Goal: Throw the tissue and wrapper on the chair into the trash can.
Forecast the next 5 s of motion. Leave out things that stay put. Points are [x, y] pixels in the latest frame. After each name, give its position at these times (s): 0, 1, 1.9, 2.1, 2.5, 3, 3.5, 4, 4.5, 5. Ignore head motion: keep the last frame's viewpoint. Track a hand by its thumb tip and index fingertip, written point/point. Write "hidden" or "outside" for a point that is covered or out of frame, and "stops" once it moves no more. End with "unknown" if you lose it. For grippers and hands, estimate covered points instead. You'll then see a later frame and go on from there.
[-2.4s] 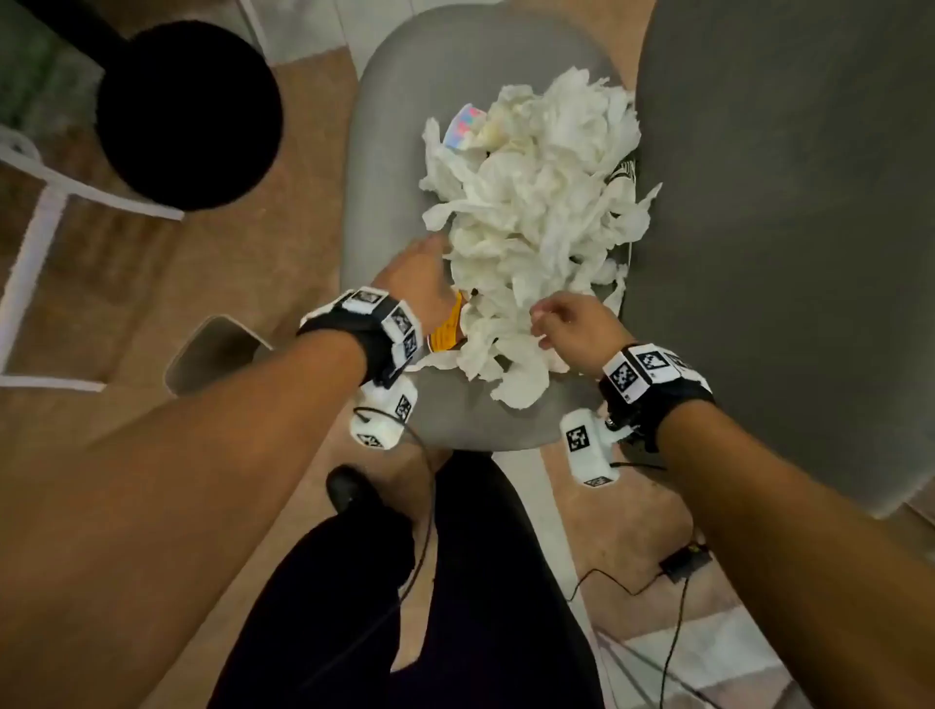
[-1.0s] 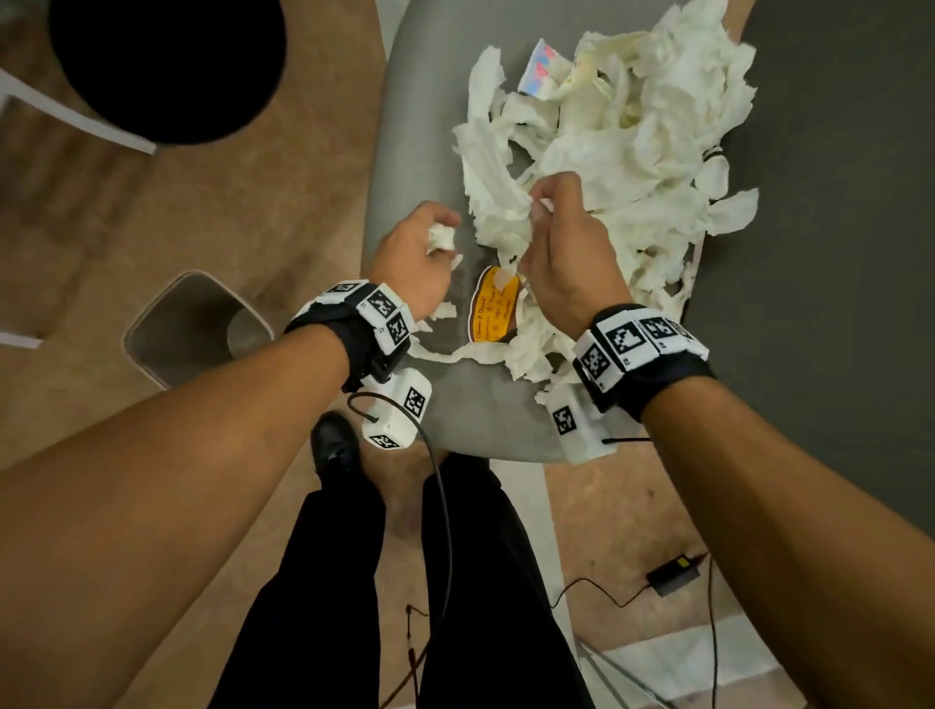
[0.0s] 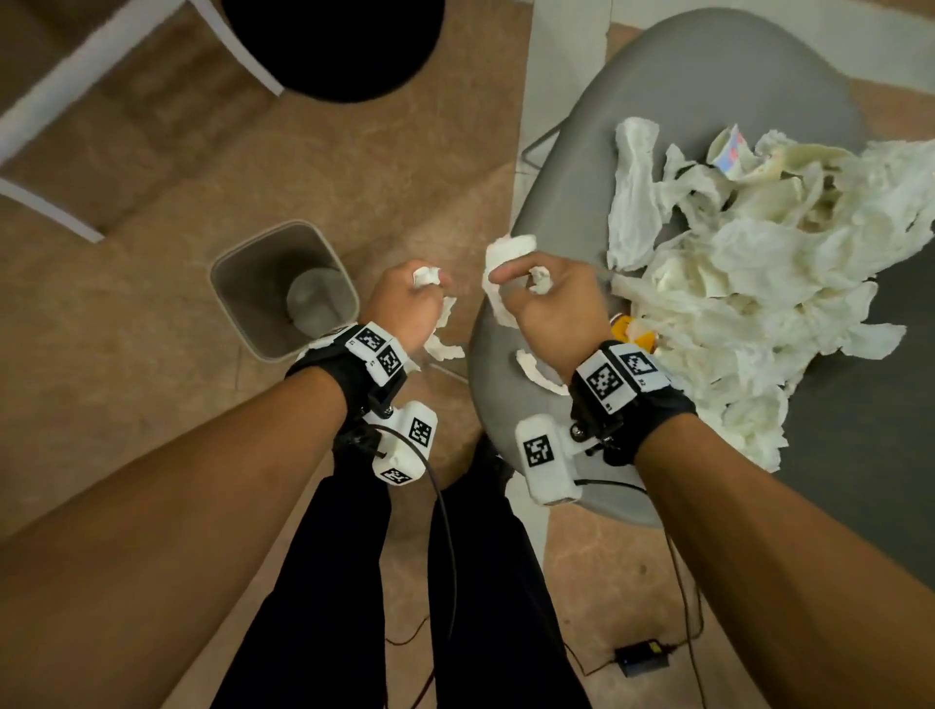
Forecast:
orange wrapper: [631, 332] hidden [624, 363] [614, 335] [553, 314] [578, 359] [498, 261] [377, 265] [249, 294] [295, 299]
small white tissue piece: [432, 292] [313, 298] [313, 298] [313, 298] [313, 298] [313, 298] hidden hidden hidden hidden
white tissue strip: [505, 268] [328, 305] [328, 305] [328, 305] [328, 305] [328, 305] hidden hidden hidden hidden
long white tissue: [633, 193] [633, 193] [633, 193] [633, 193] [625, 160] [610, 255] [605, 300] [482, 290] [264, 282] [283, 297]
left hand: [429, 297]/[452, 288] [264, 288]/[264, 274] [603, 386]/[646, 348] [601, 343]/[636, 323] [552, 320]/[568, 304] [570, 381]/[594, 334] [533, 269]/[532, 259] [392, 263]/[386, 258] [231, 301]/[238, 300] [270, 314]/[268, 290]
right hand: [510, 295]/[494, 283] [307, 298]/[308, 303] [691, 320]/[670, 311] [680, 284]/[661, 273] [625, 252]/[618, 194] [625, 270]/[612, 266] [586, 318]/[593, 301] [486, 252]/[474, 262] [265, 259]/[274, 263] [280, 293]/[297, 289]

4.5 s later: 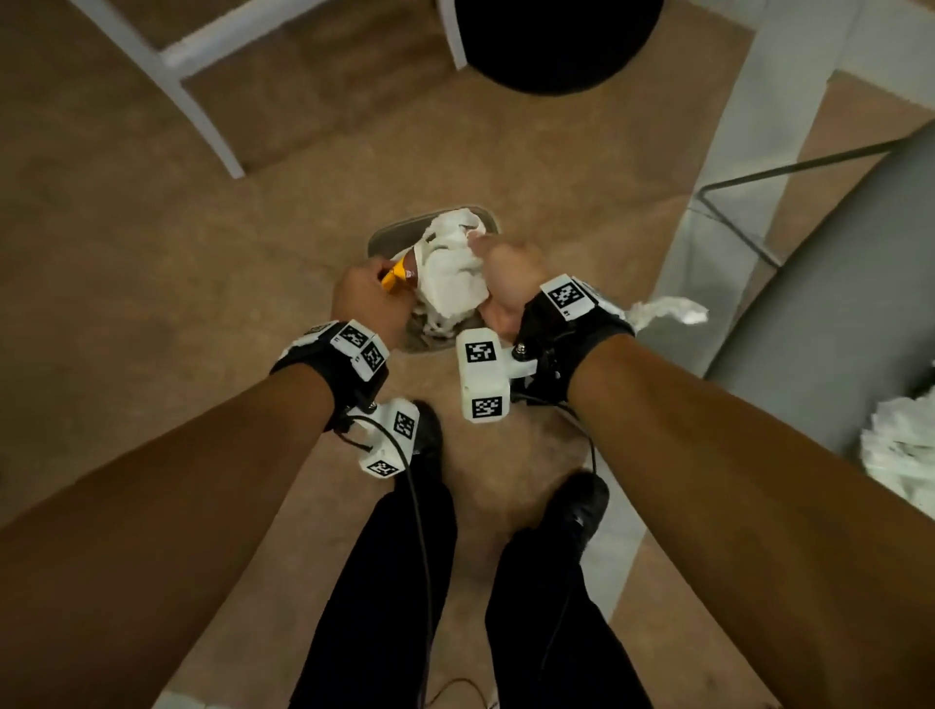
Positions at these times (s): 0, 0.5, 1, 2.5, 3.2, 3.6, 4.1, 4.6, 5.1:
orange wrapper: [397, 273] [427, 288] [478, 317] stops
long white tissue: [450, 269] [450, 290] [504, 318] stops
small bunch of white tissue strips: hidden hidden hidden hidden hidden hidden [859, 492] [861, 450] [788, 438]
gray trash can: [432, 275] [432, 275] [445, 271] [459, 243] [503, 316] [508, 304] stops
left hand: [407, 281]/[410, 281] [424, 303]/[426, 275] [394, 293]/[390, 269] [392, 248]/[401, 191] [463, 338]/[428, 276] [708, 350]/[710, 330] [896, 505]/outside [894, 466]/[855, 463] [811, 427]/[832, 407]
right hand: [466, 243]/[463, 249] [444, 282]/[453, 281] [509, 253]/[523, 241] [559, 205]/[563, 214] [524, 317]/[530, 322] [842, 382]/[799, 377] [902, 611]/[895, 537] outside [877, 515]/[895, 448]

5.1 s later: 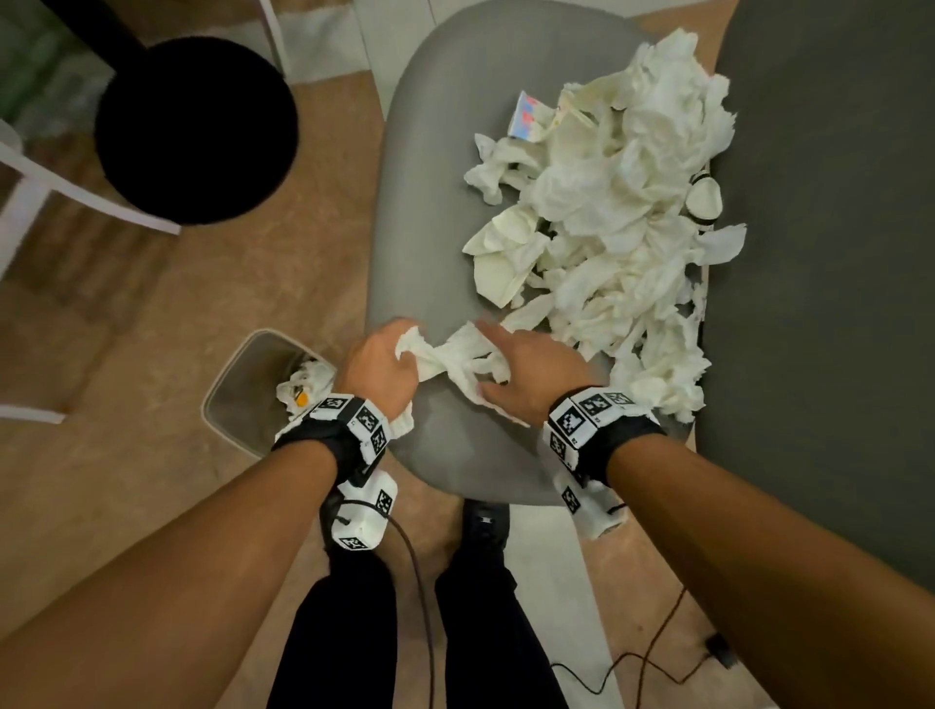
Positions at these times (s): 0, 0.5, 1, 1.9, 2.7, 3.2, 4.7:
small bunch of white tissue strips: [456, 357] [393, 361] [271, 384] [306, 387] stops
bunch of torn white tissue: [657, 365] [657, 365] [657, 365] [657, 365] [619, 371] [547, 379] [396, 360]
left hand: [405, 355]/[421, 330] [390, 341]/[377, 314] [238, 392]/[219, 384] [236, 380]/[250, 372] [597, 434]/[607, 387] [538, 382]/[533, 367] [364, 338]/[377, 333]
right hand: [481, 381]/[480, 327] [380, 341]/[390, 329] [258, 388]/[263, 369] [289, 364]/[288, 363] [619, 410]/[669, 331] [576, 376]/[600, 402] [379, 360]/[387, 350]

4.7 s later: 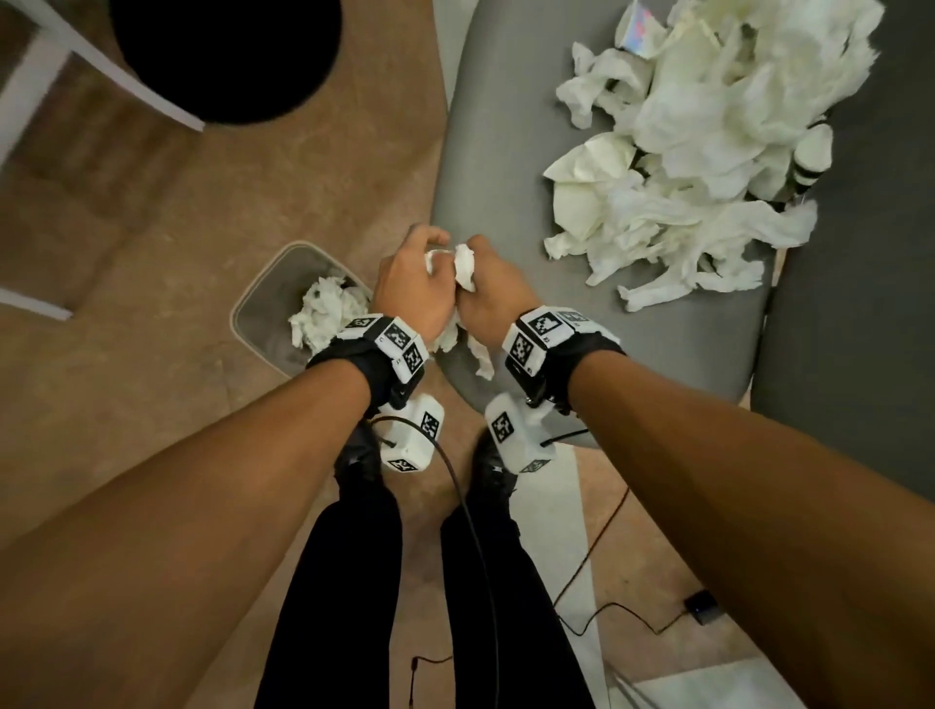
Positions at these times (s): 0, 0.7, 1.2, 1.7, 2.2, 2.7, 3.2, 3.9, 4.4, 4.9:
bunch of torn white tissue: [457, 285] [310, 305] [323, 298] [323, 298] [323, 298] [323, 298] [323, 298] hidden hidden hidden
crumpled cream tissue wad: [589, 184] [589, 184] [589, 184] [589, 184] [638, 211] [582, 223] [520, 230] [276, 286] [309, 308] [324, 301]
left hand: [441, 252]/[451, 249] [280, 324]/[264, 294] [274, 311]/[284, 296] [535, 225]/[528, 175] [607, 229]/[626, 184] [584, 226]/[572, 176] [516, 231]/[515, 199] [275, 289]/[264, 268] [305, 320]/[286, 310] [295, 267]/[307, 264]
right hand: [453, 277]/[460, 270] [316, 302]/[326, 264] [304, 293]/[309, 295] [578, 216]/[564, 211] [665, 259]/[690, 197] [630, 247]/[629, 225] [558, 205]/[545, 192] [289, 263]/[283, 255] [332, 316]/[338, 283] [339, 249]/[337, 248]

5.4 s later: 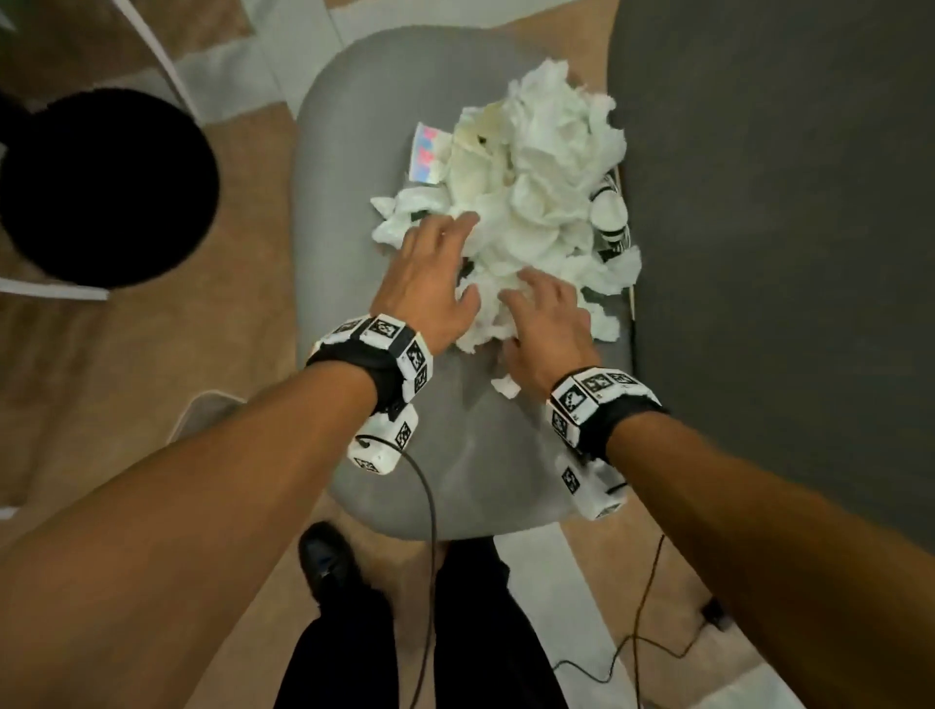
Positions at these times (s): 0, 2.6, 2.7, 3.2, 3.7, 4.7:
large bunch of white tissue: [500, 270] [255, 351] [248, 377] [214, 446] [162, 460] [211, 446]
small white tissue scrap: hidden hidden hidden hidden [218, 389] [195, 378]
left hand: [471, 293]/[468, 224] [302, 434]/[274, 405] [278, 431]/[277, 411] [192, 437]/[207, 431] [116, 468]/[122, 454] [171, 485]/[178, 477]
right hand: [509, 345]/[502, 296] [241, 388]/[242, 322] [234, 387]/[237, 342] [201, 505]/[251, 449] [209, 446]/[212, 428] [204, 410]/[210, 407]

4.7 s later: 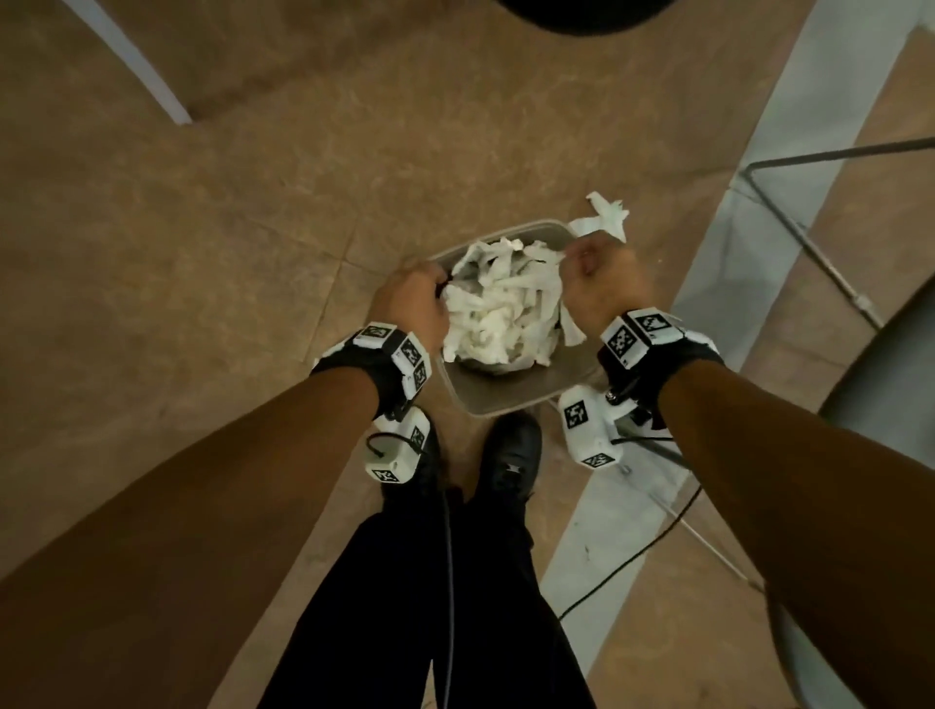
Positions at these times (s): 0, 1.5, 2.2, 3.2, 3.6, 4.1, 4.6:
small white tissue scrap: [602, 218] [526, 215] hidden hidden hidden hidden hidden
left hand: [439, 293]/[444, 288] [431, 274]/[437, 251] [556, 288]/[552, 275] outside outside outside outside
right hand: [572, 262]/[565, 259] [503, 256]/[508, 245] [667, 294]/[633, 278] outside outside outside outside

